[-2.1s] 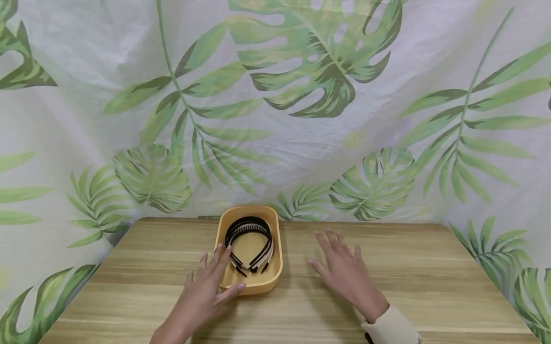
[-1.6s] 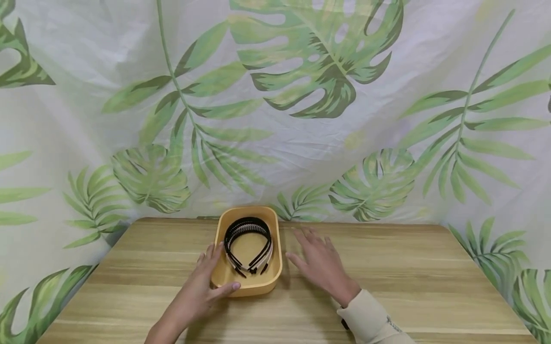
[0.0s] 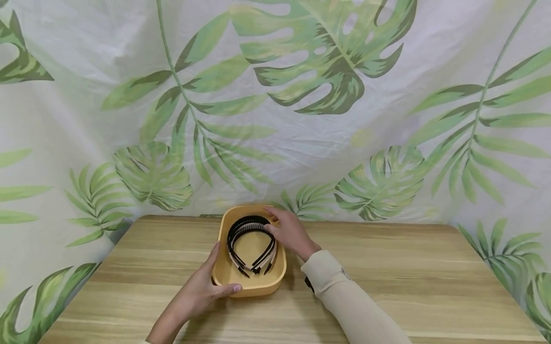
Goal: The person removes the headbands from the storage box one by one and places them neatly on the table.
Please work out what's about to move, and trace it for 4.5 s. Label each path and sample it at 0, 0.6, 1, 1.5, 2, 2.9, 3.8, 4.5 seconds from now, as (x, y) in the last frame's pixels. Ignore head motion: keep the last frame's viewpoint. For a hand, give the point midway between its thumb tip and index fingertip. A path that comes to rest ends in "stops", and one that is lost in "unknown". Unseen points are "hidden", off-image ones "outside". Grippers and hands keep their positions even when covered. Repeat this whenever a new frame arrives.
thin black headband: (251, 239) (251, 239) (251, 239) (251, 239) (251, 238) (252, 237) (274, 232) (302, 231)
right hand: (254, 216) (251, 216) (251, 217) (252, 217) (252, 217) (254, 215) (272, 210) (299, 211)

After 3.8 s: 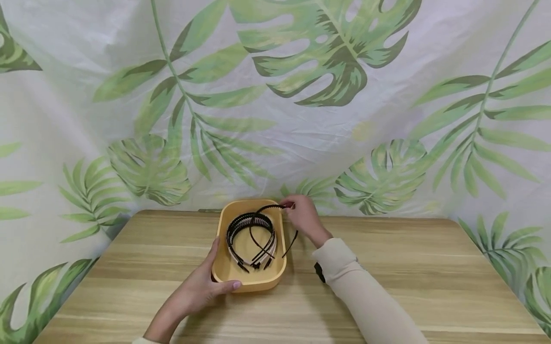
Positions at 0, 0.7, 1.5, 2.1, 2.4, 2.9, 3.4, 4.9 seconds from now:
thin black headband: (274, 227) (302, 226) (314, 231) stops
right hand: (272, 206) (299, 206) (314, 212) (312, 214) (311, 215) (311, 215) (311, 215) (280, 212)

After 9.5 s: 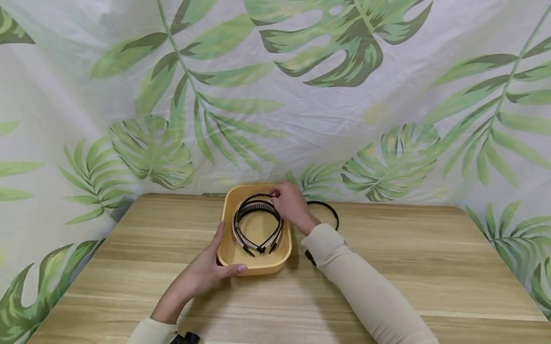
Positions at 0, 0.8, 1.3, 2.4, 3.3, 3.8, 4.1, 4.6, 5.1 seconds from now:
black toothed headband with label: (259, 219) (259, 218) (260, 219) (292, 213) (323, 212) (339, 214) (348, 215) (359, 216) (364, 215)
right hand: (260, 196) (262, 196) (260, 198) (293, 190) (323, 192) (338, 195) (346, 196) (358, 199) (364, 200)

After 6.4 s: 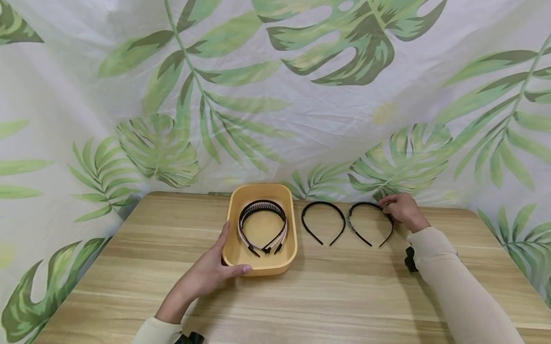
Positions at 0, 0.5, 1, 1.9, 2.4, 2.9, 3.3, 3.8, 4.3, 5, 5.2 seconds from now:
right hand: (369, 206) (368, 205) (368, 205) (367, 207) (367, 206) (368, 206) (367, 206) (348, 205) (325, 204) (291, 207) (285, 206)

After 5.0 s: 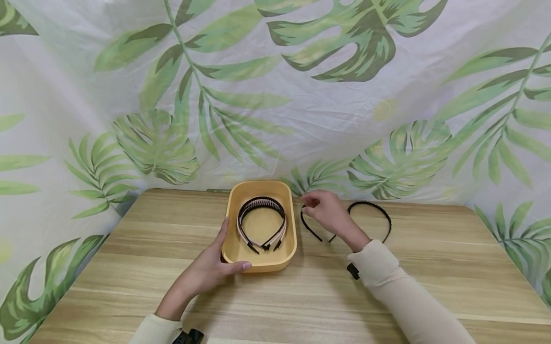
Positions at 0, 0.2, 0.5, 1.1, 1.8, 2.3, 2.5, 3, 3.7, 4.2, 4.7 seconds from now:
right hand: (291, 204) (285, 204) (276, 204) (267, 201) (264, 200) stops

